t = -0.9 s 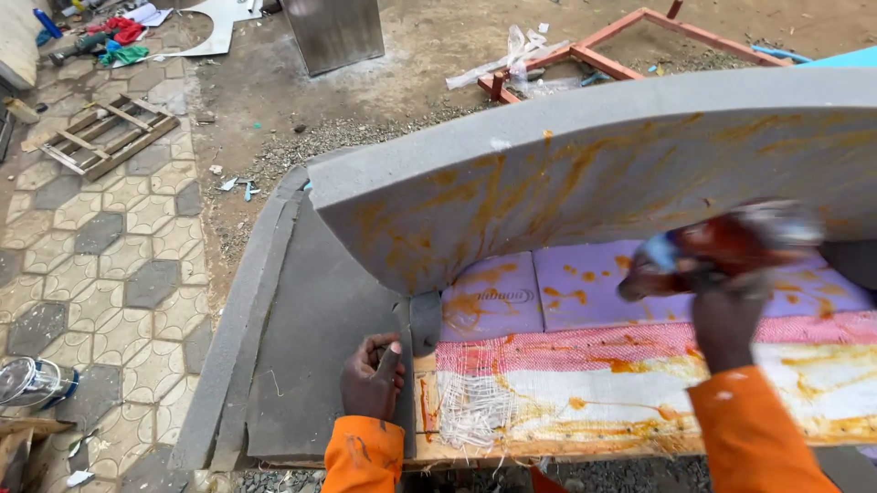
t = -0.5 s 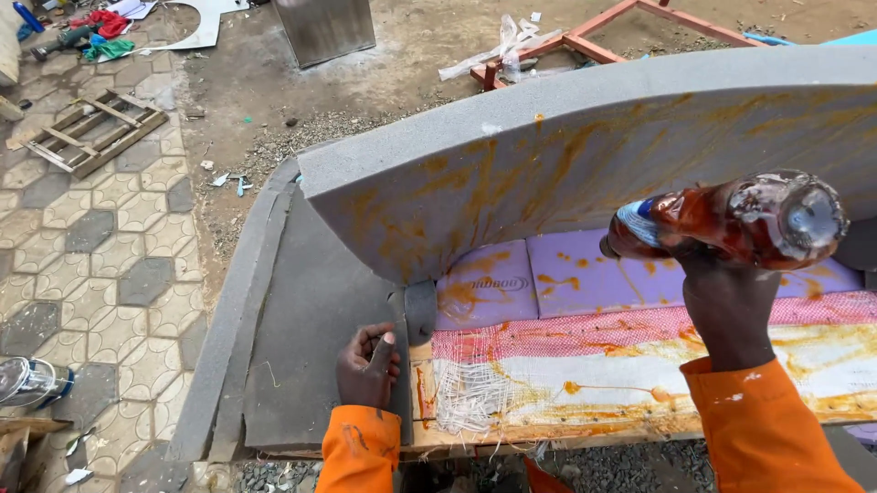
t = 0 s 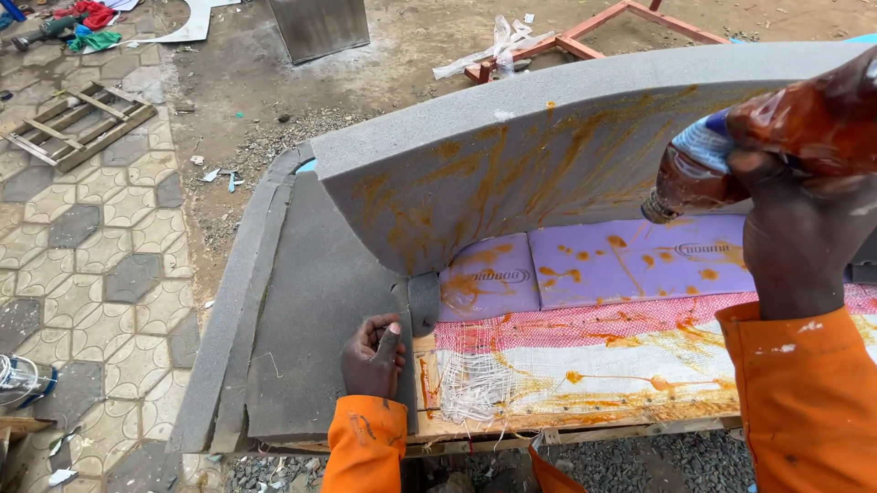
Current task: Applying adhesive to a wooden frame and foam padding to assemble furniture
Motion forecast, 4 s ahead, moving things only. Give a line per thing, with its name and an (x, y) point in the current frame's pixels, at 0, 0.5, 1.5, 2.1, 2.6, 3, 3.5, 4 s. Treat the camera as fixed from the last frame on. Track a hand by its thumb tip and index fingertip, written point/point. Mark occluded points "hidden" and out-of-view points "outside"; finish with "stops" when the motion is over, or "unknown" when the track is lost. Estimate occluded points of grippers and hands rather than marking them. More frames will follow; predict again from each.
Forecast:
plastic bottle of brown glue: (767, 137) (742, 125) (569, 278) (629, 237) (587, 249) (596, 275) (702, 333) (671, 356)
left hand: (391, 325)/(399, 320) (392, 324)/(399, 320) (391, 326)/(398, 321) (395, 326)/(401, 321) (396, 328)/(401, 323) (393, 328)/(398, 323) (382, 324)/(386, 320) (372, 323)/(370, 319)
right hand: (731, 161)/(760, 121) (708, 137)/(750, 95) (589, 293)/(589, 291) (623, 252)/(622, 255) (585, 260)/(585, 264) (600, 285)/(596, 282) (701, 349)/(702, 330) (680, 375)/(678, 347)

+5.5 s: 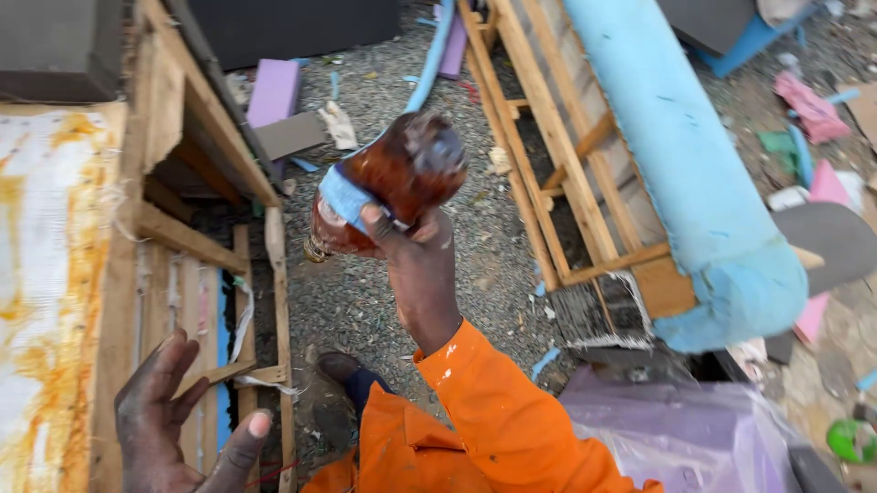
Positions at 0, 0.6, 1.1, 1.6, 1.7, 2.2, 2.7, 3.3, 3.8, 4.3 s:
plastic bottle of brown glue: (386, 185) (412, 258) (462, 62) outside outside outside outside outside outside outside
left hand: (258, 419)/(168, 348) outside/(140, 464) (246, 241)/(201, 214) (169, 53)/(133, 40) (136, 26)/(103, 15) outside outside outside outside outside
right hand: (365, 213)/(369, 188) (401, 285)/(407, 274) (442, 97)/(444, 81) outside outside outside outside outside outside outside

